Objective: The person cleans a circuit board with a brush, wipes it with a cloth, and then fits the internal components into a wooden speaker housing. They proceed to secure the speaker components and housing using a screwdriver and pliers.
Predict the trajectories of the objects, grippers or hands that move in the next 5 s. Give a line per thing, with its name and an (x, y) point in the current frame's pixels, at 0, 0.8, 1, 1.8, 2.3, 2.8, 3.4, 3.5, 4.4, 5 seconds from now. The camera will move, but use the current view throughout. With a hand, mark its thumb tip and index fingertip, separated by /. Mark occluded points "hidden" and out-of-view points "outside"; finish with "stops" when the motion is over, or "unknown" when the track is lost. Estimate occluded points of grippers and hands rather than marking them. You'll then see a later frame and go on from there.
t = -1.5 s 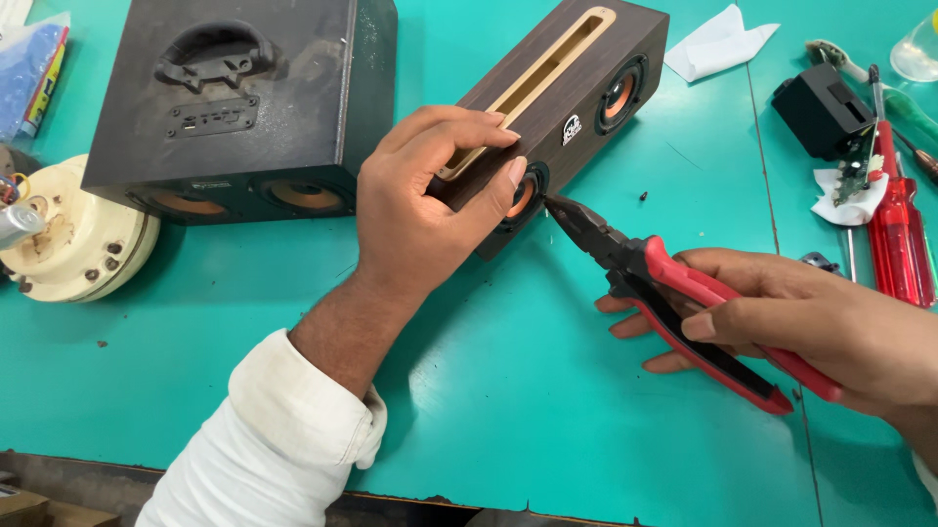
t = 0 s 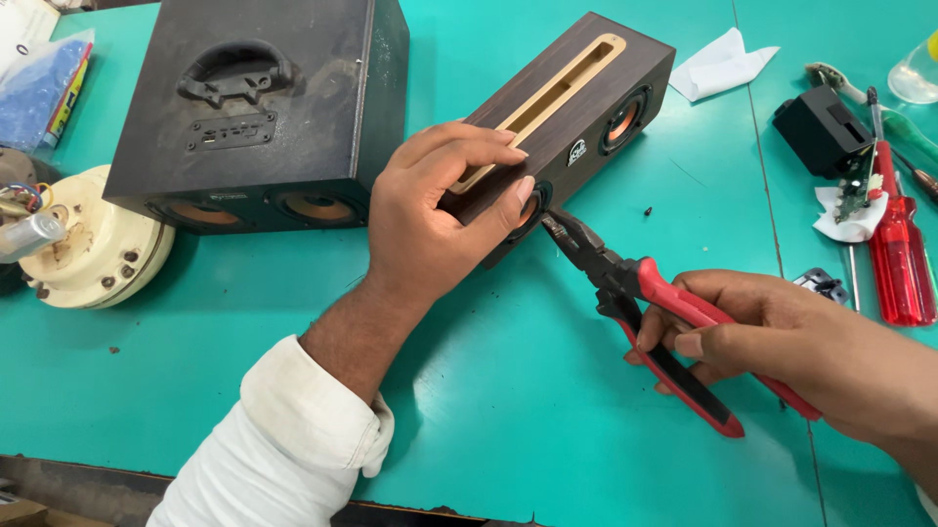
red and black pliers: (645, 303) (645, 300) (641, 302) (642, 297) (641, 297) (654, 277) (664, 274) (665, 282) (649, 288) (645, 288)
right hand: (688, 349)/(669, 334) (664, 328)/(655, 320) (676, 325)/(644, 314) (667, 320)/(635, 326) (648, 357)/(658, 345) (695, 351)/(701, 315) (707, 326)/(691, 295) (706, 326)/(679, 293) (684, 304)/(652, 304) (665, 332)/(679, 337)

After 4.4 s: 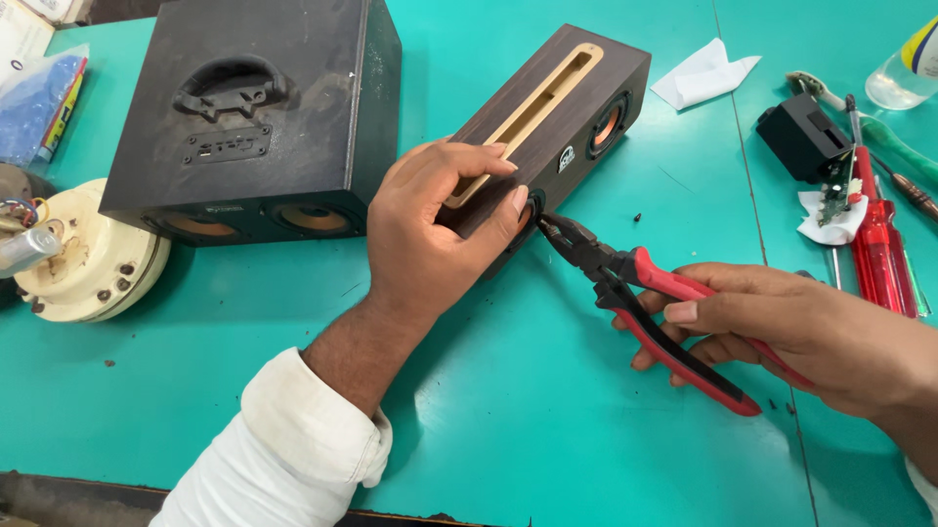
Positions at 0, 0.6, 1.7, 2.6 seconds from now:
right hand: (676, 304)/(645, 305) (658, 333)/(673, 337) (698, 321)/(660, 301) (665, 322)/(666, 320)

